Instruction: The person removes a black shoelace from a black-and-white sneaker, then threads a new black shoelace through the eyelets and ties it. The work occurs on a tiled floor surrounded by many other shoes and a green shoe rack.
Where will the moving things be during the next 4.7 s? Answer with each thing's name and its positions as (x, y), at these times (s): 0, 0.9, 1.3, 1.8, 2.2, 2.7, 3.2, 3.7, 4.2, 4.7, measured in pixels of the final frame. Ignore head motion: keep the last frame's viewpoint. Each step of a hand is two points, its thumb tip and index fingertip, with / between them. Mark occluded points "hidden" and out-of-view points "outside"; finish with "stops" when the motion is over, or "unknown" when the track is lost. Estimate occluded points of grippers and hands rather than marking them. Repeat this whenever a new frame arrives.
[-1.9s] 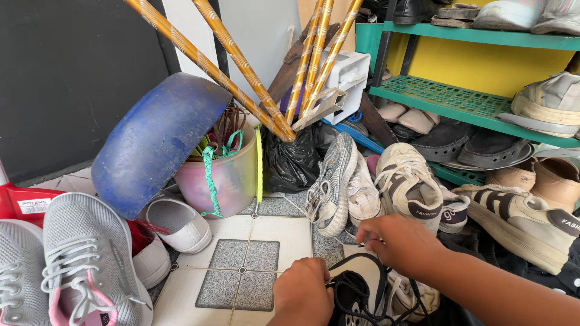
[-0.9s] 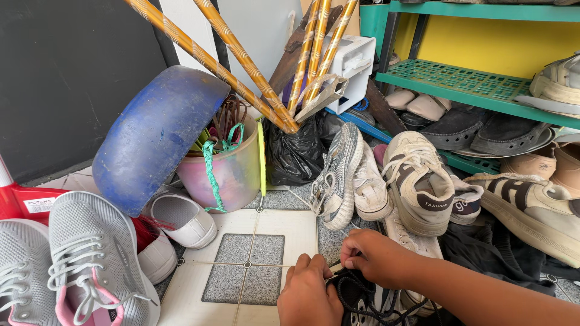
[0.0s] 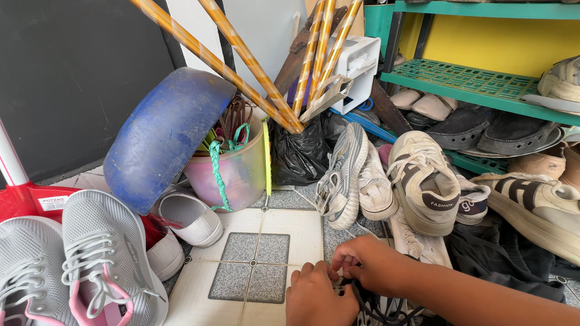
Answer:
black-and-white sneaker: (355, 301) (327, 305) (343, 289) (341, 285) (323, 285) (322, 285) (321, 282) (333, 286) stops
black shoelace: (376, 310) (312, 264) (276, 260) (391, 276) (322, 255) (245, 246) (227, 298) (279, 267) (303, 281) (320, 264)
left hand: (346, 288)/(332, 282) (283, 249)/(285, 250) (208, 202)/(196, 195) (323, 298)/(301, 275) (297, 264)/(294, 275) (184, 213)/(186, 221) (306, 276)/(289, 279) (240, 260)/(237, 263) (286, 291)/(285, 286) (266, 244)/(270, 256)
right hand: (352, 272)/(341, 271) (334, 276)/(334, 264) (333, 297)/(347, 248) (337, 294)/(371, 262) (345, 287)/(360, 249) (356, 289)/(351, 268) (341, 267)/(351, 279) (367, 265)/(380, 274) (360, 273)/(374, 285) (377, 229)/(385, 253)

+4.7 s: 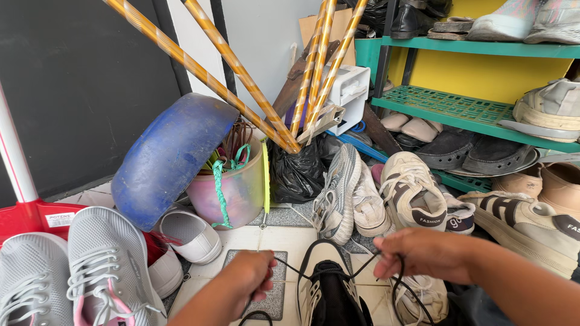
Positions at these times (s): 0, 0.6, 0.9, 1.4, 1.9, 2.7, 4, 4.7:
black-and-white sneaker: (330, 292) (330, 292) (330, 292) (330, 292) (330, 290) (339, 296) (346, 293) (336, 293)
black shoelace: (322, 274) (374, 263) (350, 242) (295, 259) (298, 250) (365, 286) (307, 258) (314, 257)
left hand: (269, 255)/(273, 267) (400, 242)/(388, 240) (344, 173)/(357, 183) (263, 177)/(280, 186) (274, 224)/(253, 220) (343, 232)/(337, 230) (338, 293)/(344, 287) (267, 243)/(274, 238)
right hand: (376, 239)/(383, 263) (384, 218)/(357, 209) (371, 206)/(356, 216) (432, 173)/(424, 192) (330, 305)/(317, 292) (359, 242)/(345, 223) (358, 284)/(359, 280) (350, 294)/(347, 275)

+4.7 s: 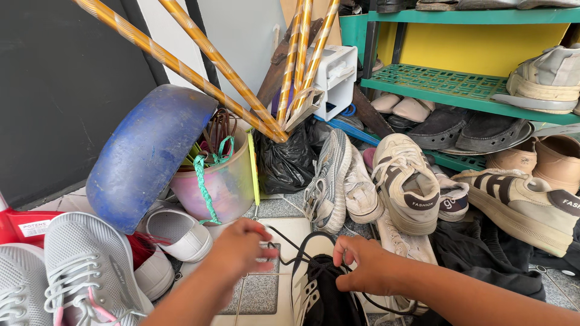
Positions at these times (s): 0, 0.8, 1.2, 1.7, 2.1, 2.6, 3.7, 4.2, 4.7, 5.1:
black shoelace: (304, 252) (264, 260) (280, 260) (260, 255) (288, 260) (287, 290) (348, 253) (348, 204) (344, 199) (332, 241)
left hand: (254, 240)/(262, 235) (320, 295)/(318, 286) (333, 302)/(328, 299) (302, 264)/(303, 274) (285, 263)/(283, 273) (300, 279)/(291, 278) (350, 217)/(353, 216) (273, 228)/(282, 233) (201, 200)/(207, 207) (267, 225)/(266, 212)
right hand: (341, 287)/(339, 267) (350, 281)/(355, 270) (353, 278)/(357, 272) (335, 278)/(343, 267) (340, 290)/(337, 271) (337, 298)/(324, 293) (362, 227)/(373, 198) (400, 185)/(397, 195) (412, 199)/(407, 207) (365, 228)/(368, 212)

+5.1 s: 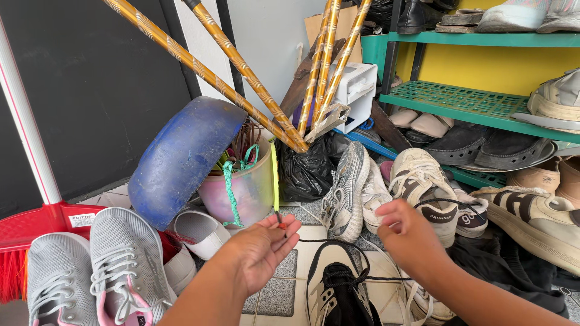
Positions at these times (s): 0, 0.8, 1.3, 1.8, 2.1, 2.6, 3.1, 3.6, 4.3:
black shoelace: (349, 246) (392, 278) (396, 274) (397, 276) (398, 278) (399, 277) (397, 276) (402, 278) (368, 271)
left hand: (286, 228)/(286, 216) (318, 286)/(313, 285) (321, 275)/(320, 274) (319, 274)/(317, 273) (312, 268)/(311, 269) (311, 276)/(307, 277) (325, 282)/(321, 288) (331, 301)/(317, 287) (311, 258)/(311, 275)
right hand: (381, 236)/(384, 221) (329, 307)/(330, 283) (335, 294)/(335, 275) (331, 293)/(335, 273) (331, 293)/(335, 272) (340, 293)/(338, 271) (335, 297)/(329, 271) (337, 295)/(327, 270) (378, 249)/(377, 254)

